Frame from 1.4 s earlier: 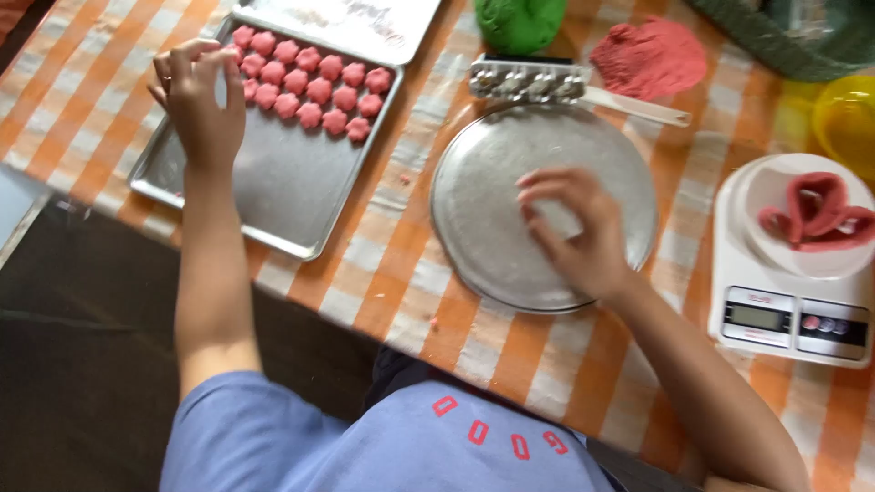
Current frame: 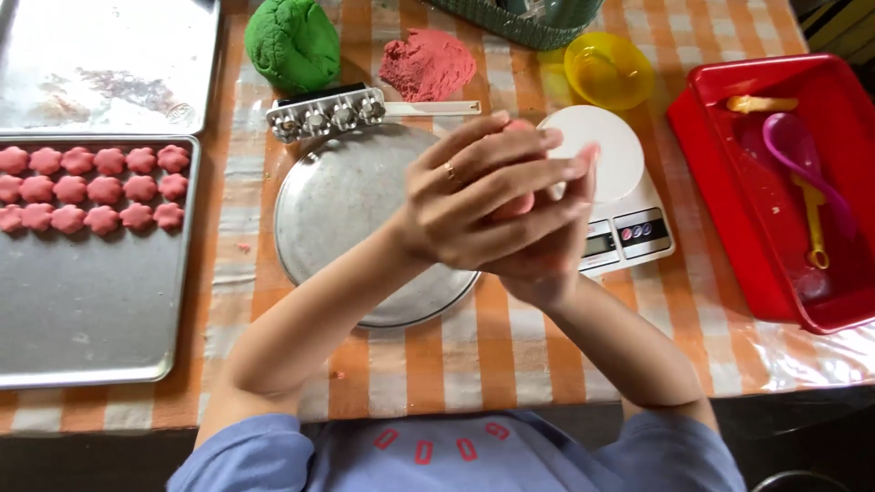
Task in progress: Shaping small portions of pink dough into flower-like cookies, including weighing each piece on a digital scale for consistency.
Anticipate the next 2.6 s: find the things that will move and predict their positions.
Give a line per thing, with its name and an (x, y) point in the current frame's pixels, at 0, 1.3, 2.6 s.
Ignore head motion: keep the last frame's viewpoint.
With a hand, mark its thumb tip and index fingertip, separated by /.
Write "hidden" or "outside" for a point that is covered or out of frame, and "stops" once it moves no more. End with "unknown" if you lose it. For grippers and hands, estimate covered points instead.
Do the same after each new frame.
pink dough portion: (517, 171) (210, 160) (599, 156)
metal four-flower cookie cutter: (325, 113) (325, 113) (345, 116)
left hand: (558, 208)/(579, 203) (99, 234)/(110, 158) (322, 131)/(330, 115)
right hand: (571, 174)/(524, 138) (619, 222)/(656, 148) (649, 142)/(643, 128)

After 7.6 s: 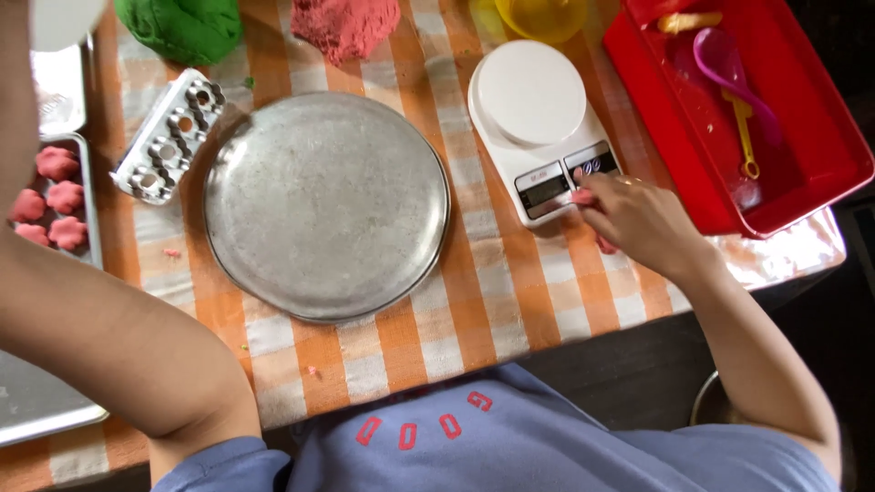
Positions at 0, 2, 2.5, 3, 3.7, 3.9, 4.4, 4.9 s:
pink dough portion: (596, 221) (541, 89) (532, 83) stops
white spatula: hidden (51, 23) (79, 36) (263, 63) outside outside outside outside
right hand: (581, 211)/(582, 187) (522, 71)/(545, 53) unknown

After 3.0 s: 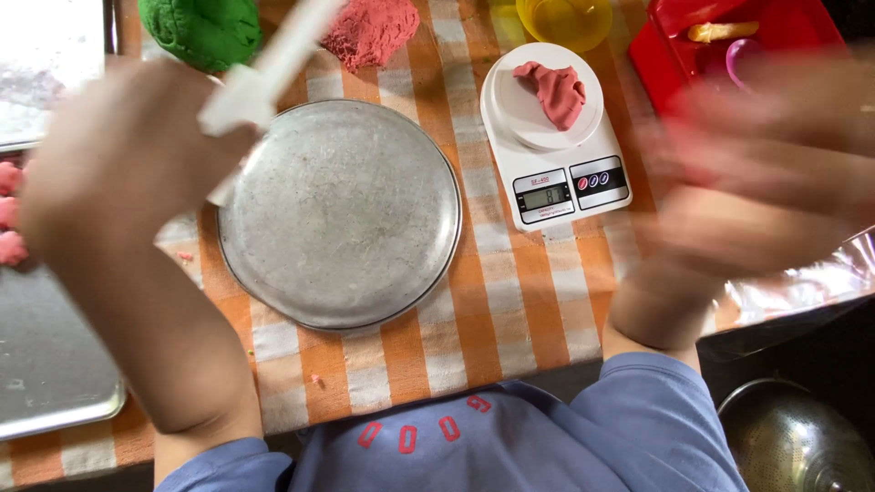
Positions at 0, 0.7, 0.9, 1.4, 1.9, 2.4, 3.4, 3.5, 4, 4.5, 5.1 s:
white spatula: (273, 71) outside outside outside outside outside outside outside outside (363, 20) outside
left hand: (249, 135)/(202, 150) (287, 44)/(294, 30) (347, 51)/(307, 16) (366, 55)/(331, 5) (338, 46)/(323, 27) (346, 58)/(327, 15) (366, 75)/(325, 10) (347, 77)/(327, 18) (357, 68)/(306, 22) (338, 67)/(317, 42) (370, 86)/(317, 33)
right hand: (681, 200)/(665, 212) outside outside (329, 0)/outside (347, 20)/(390, 17) (345, 32)/(384, 23) (385, 55)/(431, 47) (373, 20)/(408, 12) outside outside (349, 63)/(372, 35)

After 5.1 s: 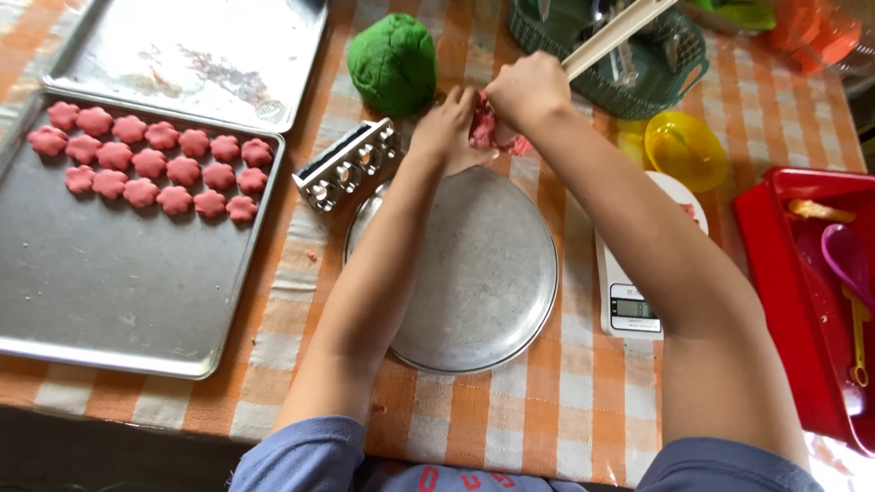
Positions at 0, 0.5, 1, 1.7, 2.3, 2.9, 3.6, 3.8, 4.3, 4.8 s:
pink dough portion: (688, 212) (688, 212) (688, 212) (688, 212) (688, 212) (688, 212) (688, 212) (688, 212) (688, 212) (642, 204)
white spatula: (581, 57) (606, 84) (622, 105) (522, 124) (510, 147) stops
small rough chunk of pink dough: hidden hidden (466, 80) (449, 38) (553, 121) (740, 206) (669, 214) (669, 214) (669, 214) hidden
left hand: (502, 156)/(475, 104) (461, 117)/(468, 112) (469, 84)/(474, 83) (452, 40)/(449, 29) (547, 123)/(548, 90) (531, 100)/(534, 89) (521, 93)/(523, 88) (521, 89)/(525, 86) (520, 87)/(526, 87) (671, 143)/(691, 117)
right hand: (496, 135)/(529, 120) (509, 128)/(545, 134) (517, 140)/(554, 146) (477, 122)/(456, 100) (567, 131)/(559, 112) (743, 195)/(747, 189) (746, 153)/(753, 151) (791, 153)/(801, 153) (778, 153)/(790, 152) (617, 195)/(641, 173)

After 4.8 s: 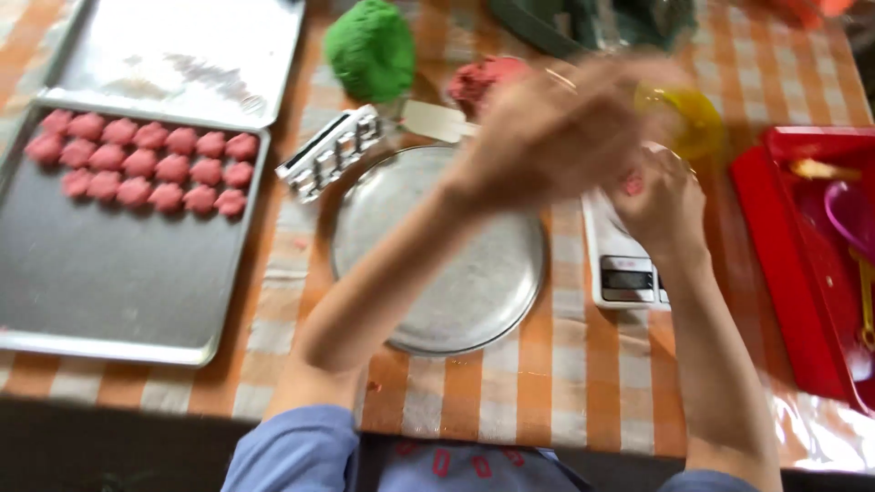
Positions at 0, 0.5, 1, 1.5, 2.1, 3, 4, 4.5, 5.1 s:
pink dough portion: (633, 183) (695, 137) (617, 90) (598, 111) (494, 150) (544, 202) (470, 186) (485, 219) (316, 252)
left hand: (644, 120)/(661, 92) (724, 196)/(712, 48) (629, 58)/(654, 43) (615, 49)/(588, 77) (513, 128)/(518, 139) (518, 212)/(483, 125) (482, 236)/(475, 133) (483, 162)/(514, 204) (300, 176)/(297, 225)
right hand: (607, 175)/(632, 151) (723, 80)/(787, 77) (762, 65)/(628, 23) (583, 109)/(596, 125) (562, 161)/(505, 91) (597, 106)/(574, 158) (508, 175)/(455, 168) (503, 196)/(497, 207) (667, 107)/(670, 109)

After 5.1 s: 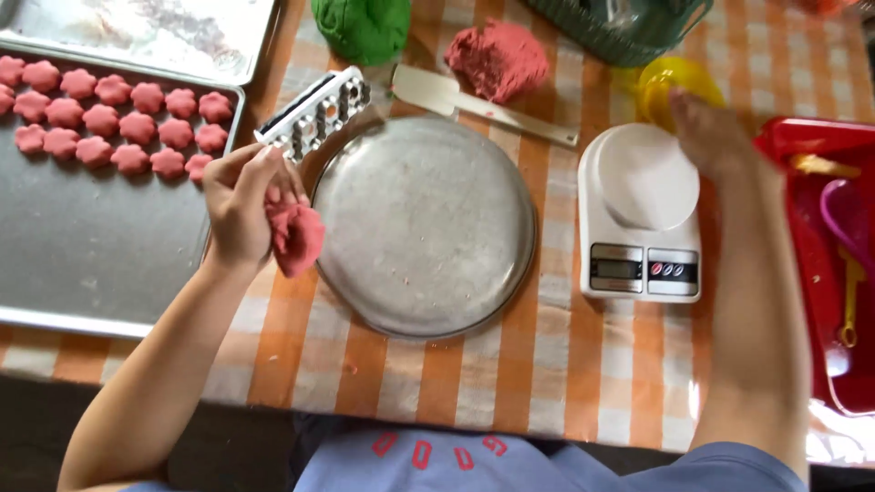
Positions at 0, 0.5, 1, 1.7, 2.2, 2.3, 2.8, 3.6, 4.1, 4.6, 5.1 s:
pink dough portion: (294, 232) (295, 227) (294, 272) (293, 284) (295, 288) (296, 287) (298, 286) hidden hidden (546, 203) (563, 210)
left hand: (277, 149)/(273, 202) (272, 151)/(272, 199) (347, 220)/(339, 176) (348, 251)/(341, 202) (347, 255)/(341, 206) (347, 253)/(339, 205) (354, 256)/(344, 204) (307, 211)/(300, 232) (630, 213)/(614, 193) (535, 111)/(568, 97) (515, 120)/(559, 118)
right hand: (673, 89)/(674, 91) (714, 51)/(660, 76) (441, 319)/(419, 248) (445, 234)/(454, 156) (451, 393)/(423, 278) (465, 341)/(452, 240) (383, 335)/(358, 234) (413, 256)/(396, 233) (558, 197)/(568, 207) (591, 233)/(604, 120) (551, 187)/(558, 223)

